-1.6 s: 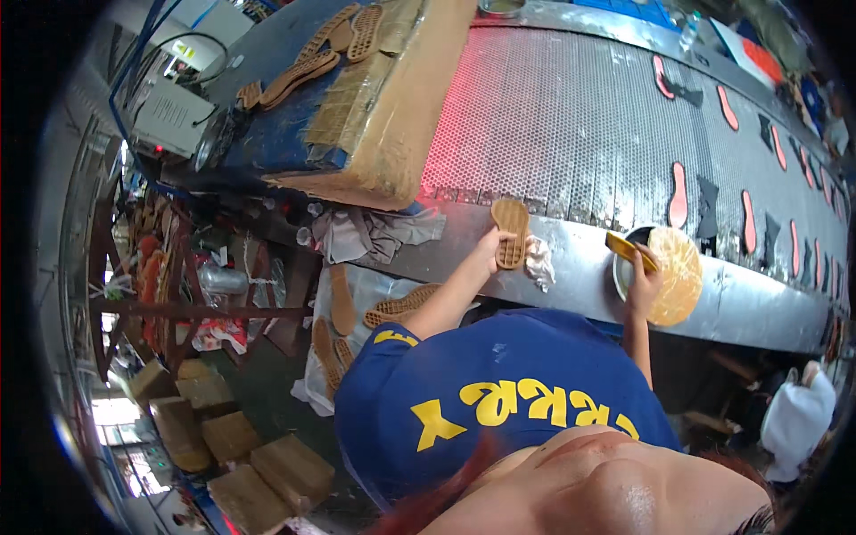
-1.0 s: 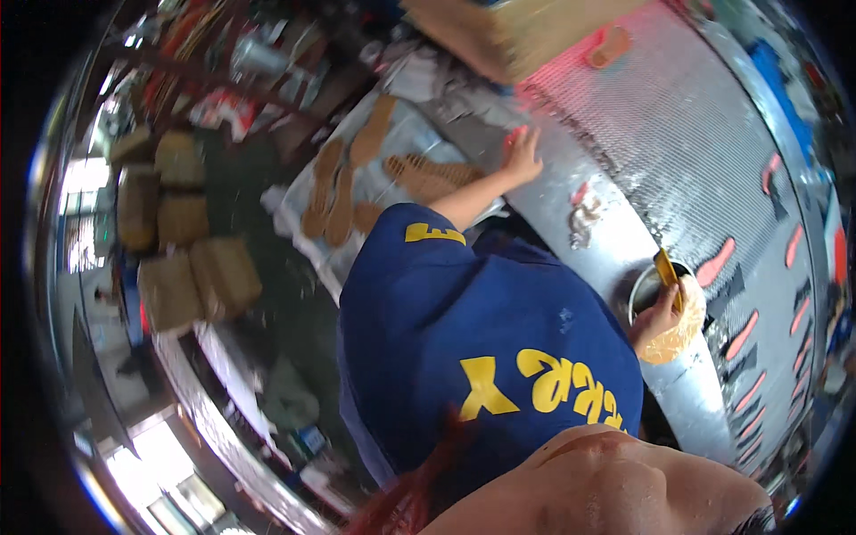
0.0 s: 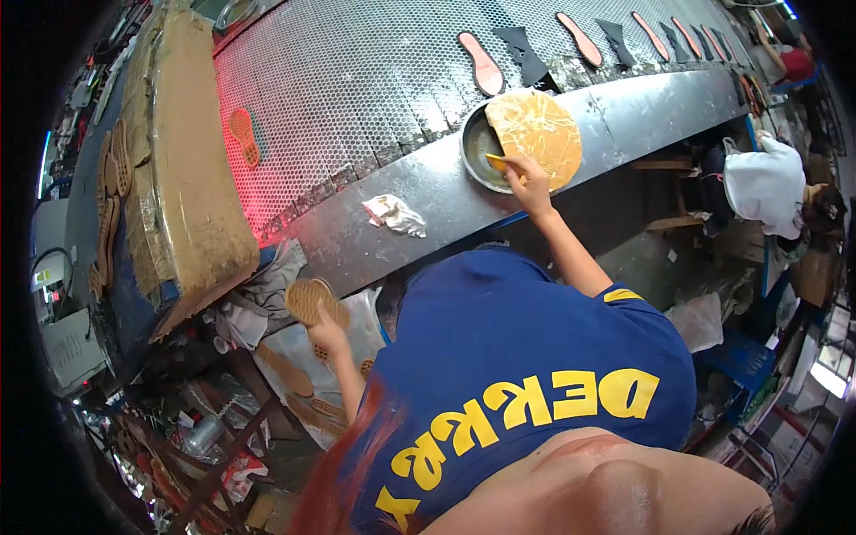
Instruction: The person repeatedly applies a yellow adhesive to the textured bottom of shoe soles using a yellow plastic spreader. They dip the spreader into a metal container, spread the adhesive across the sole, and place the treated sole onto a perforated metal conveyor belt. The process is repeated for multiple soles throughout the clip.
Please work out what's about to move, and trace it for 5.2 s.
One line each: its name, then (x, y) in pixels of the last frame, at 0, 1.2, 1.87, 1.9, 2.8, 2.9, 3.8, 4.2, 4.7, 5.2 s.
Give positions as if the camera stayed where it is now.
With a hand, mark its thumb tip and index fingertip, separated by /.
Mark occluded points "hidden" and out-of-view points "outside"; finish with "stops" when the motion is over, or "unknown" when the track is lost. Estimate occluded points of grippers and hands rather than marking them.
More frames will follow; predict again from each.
yellow plastic spreader brush: (499, 163) (400, 144) (375, 173) (374, 176) (379, 253) (379, 257) (479, 123) (473, 134) (465, 147) (397, 206)
tan rubber shoe sole: (309, 308) (379, 205) (383, 215) (381, 216) (356, 213) (357, 214) (358, 198) (320, 264) (330, 272) (340, 289)
tan rubber shoe sole: (332, 308) (300, 346) stops
left hand: (319, 301)/(314, 303) (347, 242)/(392, 216) (339, 251)/(389, 222) (338, 252)/(388, 222) (314, 236)/(361, 202) (311, 236)/(362, 201) (329, 224)/(365, 197) (369, 243)/(323, 221) (370, 269)/(314, 237) (378, 272)/(360, 237)
right hand: (510, 168)/(506, 160) (428, 168)/(429, 146) (406, 188)/(403, 169) (406, 191)/(403, 172) (413, 267)/(403, 247) (416, 269)/(404, 250) (507, 120)/(496, 115) (495, 166)/(492, 159) (499, 145)/(482, 143) (420, 223)/(424, 206)

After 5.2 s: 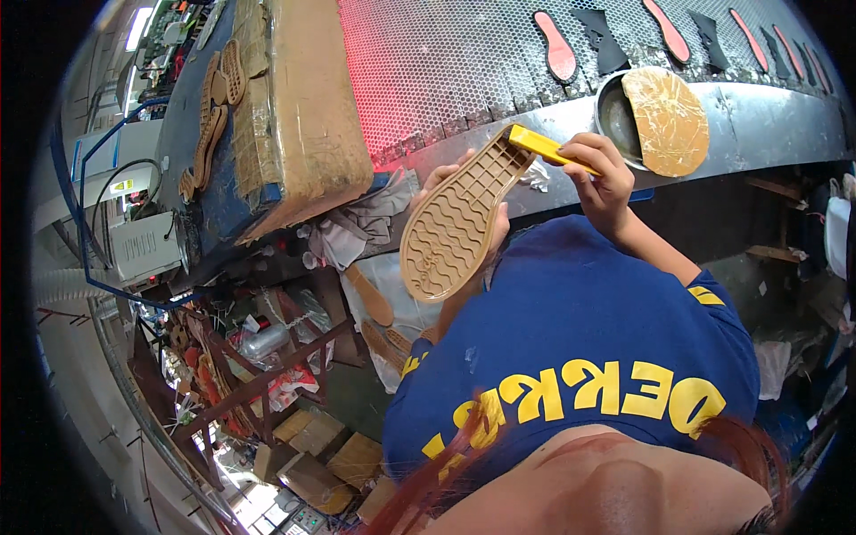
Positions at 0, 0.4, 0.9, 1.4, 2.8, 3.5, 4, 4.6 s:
yellow plastic spreader brush: (539, 144) (498, 182) (465, 214) (460, 223) (464, 214) (533, 121) (622, 121) (621, 136)
tan rubber shoe sole: (463, 214) (465, 213) (454, 209) (460, 199) (451, 187) (412, 104) (362, 90) (362, 90)
tan rubber shoe sole: (414, 257) (414, 257) (414, 257) (414, 257) (414, 257) (410, 255) (409, 255) (426, 217)
left hand: (505, 207)/(496, 167) (482, 194)/(470, 160) (478, 178)/(458, 154) (514, 202)/(465, 158) (429, 163)/(481, 147) (391, 93)/(427, 66) (430, 219)/(399, 210) (445, 230)/(433, 225)
right hand: (560, 167)/(566, 151) (517, 223)/(525, 189) (492, 259)/(495, 224) (499, 272)/(493, 235) (497, 195)/(483, 195) (566, 122)/(557, 111) (629, 122)/(626, 115) (629, 140)/(629, 132)

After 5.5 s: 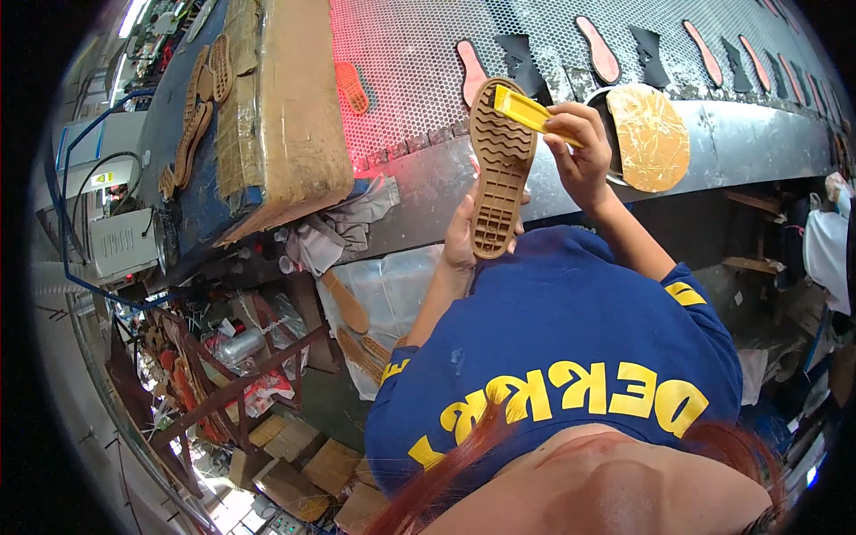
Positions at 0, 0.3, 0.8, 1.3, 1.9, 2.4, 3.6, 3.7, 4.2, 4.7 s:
yellow plastic spreader brush: (523, 110) (516, 113) (494, 164) (484, 203) (495, 210) (598, 108) (524, 161) (518, 155) (498, 166) (458, 199)
tan rubber shoe sole: (500, 167) (502, 173) (482, 162) (466, 154) (494, 163) (475, 147) (435, 204) (436, 204) (446, 207) (454, 194)
left hand: (463, 192)/(500, 168) (461, 199)/(503, 171) (425, 182)/(485, 159) (404, 170)/(472, 140) (414, 159)/(495, 151) (429, 158)/(475, 140) (480, 198)/(418, 170) (483, 199)/(421, 172) (492, 195)/(440, 166) (484, 172)/(442, 144)
right hand: (544, 134)/(552, 123) (534, 139)/(543, 127) (524, 189)/(529, 169) (515, 225)/(519, 206) (534, 202)/(531, 195) (620, 114)/(616, 106) (549, 203)/(549, 170) (538, 195)/(543, 165) (517, 213)/(523, 178) (489, 253)/(485, 210)

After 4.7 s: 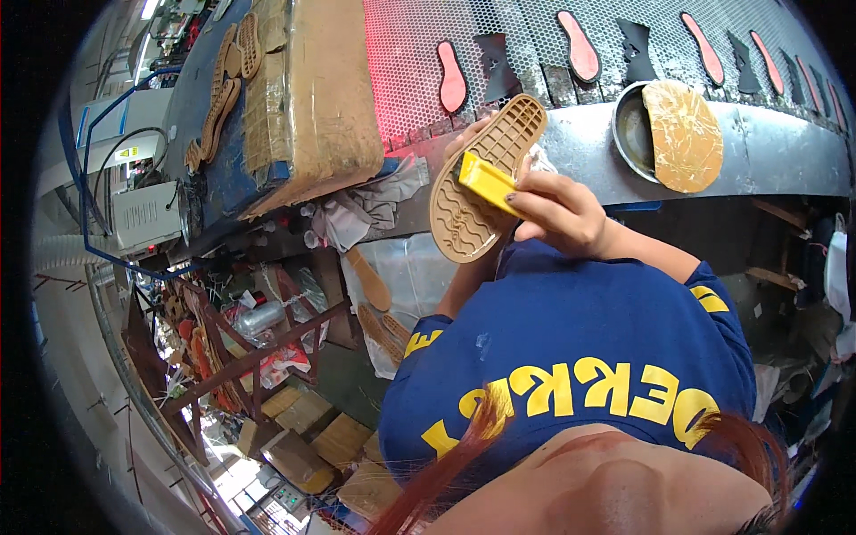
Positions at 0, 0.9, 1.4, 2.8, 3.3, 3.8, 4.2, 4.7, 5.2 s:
yellow plastic spreader brush: (490, 183) (476, 197) (494, 186) (469, 226) (650, 123) (645, 109) (595, 103) (625, 112) (655, 139)
tan rubber shoe sole: (486, 178) (495, 167) (502, 168) (467, 165) (452, 57) (378, 36) stops
tan rubber shoe sole: (369, 278) (369, 278) (369, 278) (369, 278) (369, 278) (369, 278) (373, 282) (366, 266) (412, 207)
left hand: (517, 158)/(476, 126) (540, 179)/(487, 117) (546, 192)/(488, 113) (450, 146)/(496, 121) (435, 49)/(468, 37) (473, 119)/(439, 106) (398, 290)/(383, 298) (395, 273)/(383, 276) (422, 205)/(422, 195)
right hand: (518, 240)/(516, 197) (511, 253)/(506, 216) (534, 223)/(536, 199) (509, 214)/(486, 209) (671, 127)/(668, 118) (661, 110)/(661, 100) (609, 97)/(605, 86) (638, 105)/(634, 99) (658, 141)/(655, 130)

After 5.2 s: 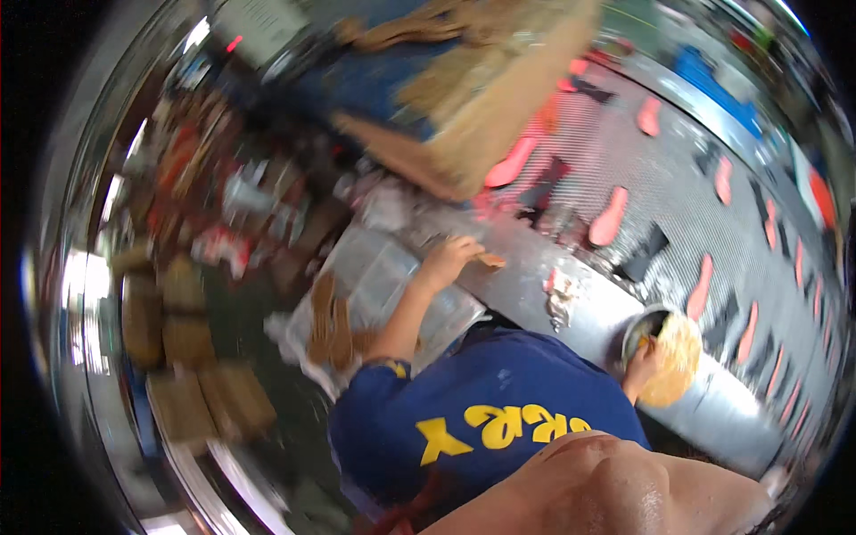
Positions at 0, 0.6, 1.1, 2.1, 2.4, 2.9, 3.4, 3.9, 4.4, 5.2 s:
yellow plastic spreader brush: (646, 344) (637, 333) (634, 335) (633, 333) (630, 332) (680, 319) (665, 294) (646, 293) (616, 303) (594, 319)
tan rubber shoe sole: (475, 254) (468, 234) (516, 243) (606, 268) (615, 272) (628, 294) (628, 306) (632, 306) (632, 292) (624, 291)
left hand: (472, 257)/(478, 251) (470, 239)/(464, 216) (510, 258)/(513, 250) (580, 252)/(593, 276) (581, 250)/(599, 271) (590, 259)/(615, 291) (590, 273)/(612, 300) (593, 266)/(615, 301) (594, 245)/(621, 288) (593, 239)/(618, 283)
right hand: (646, 346)/(650, 338) (636, 342)/(640, 335) (627, 341)/(630, 336) (633, 332)/(635, 330) (636, 336)/(638, 333) (676, 343)/(682, 336) (647, 310)/(661, 308) (640, 322)/(650, 313) (607, 330)/(621, 322) (598, 348)/(605, 336)

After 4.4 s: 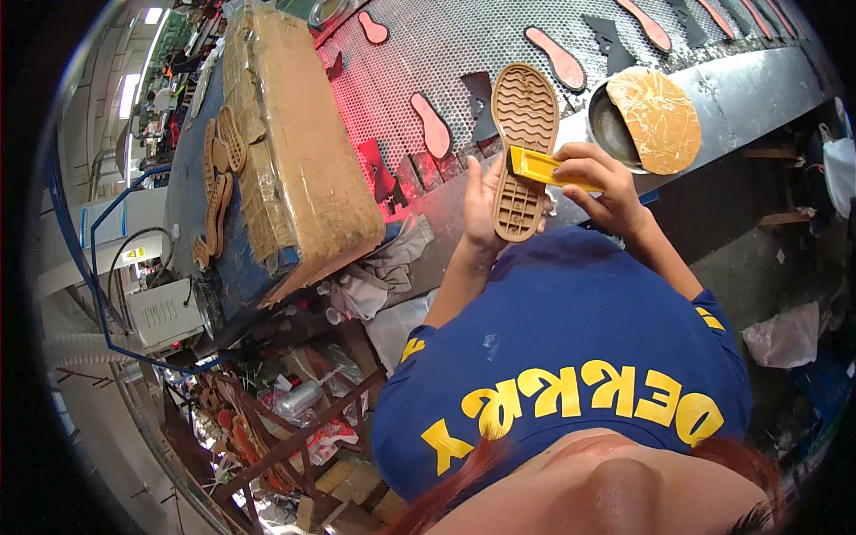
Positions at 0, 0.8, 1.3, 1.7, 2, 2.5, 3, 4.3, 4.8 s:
yellow plastic spreader brush: (538, 166) (537, 206) (586, 120) (605, 135) (613, 142) (576, 124) (502, 139) (462, 205) (466, 214)
tan rubber shoe sole: (523, 151) (532, 147) (531, 150) (439, 185) (431, 209) (435, 224) (443, 224) (483, 186) (508, 185)
left hand: (462, 155)/(532, 145) (467, 143)/(533, 137) (487, 148)/(538, 151) (460, 188)/(440, 153) (483, 186)/(429, 155) (491, 190)/(445, 157) (501, 184)/(470, 144) (495, 182)/(486, 139) (505, 179)/(525, 149)
right hand: (561, 193)/(562, 173) (572, 220)/(564, 203) (618, 115)/(605, 112) (621, 155)/(618, 147) (621, 141)/(616, 138) (613, 155)/(604, 130) (525, 174)/(526, 148) (497, 259)/(493, 216) (502, 267)/(495, 230)

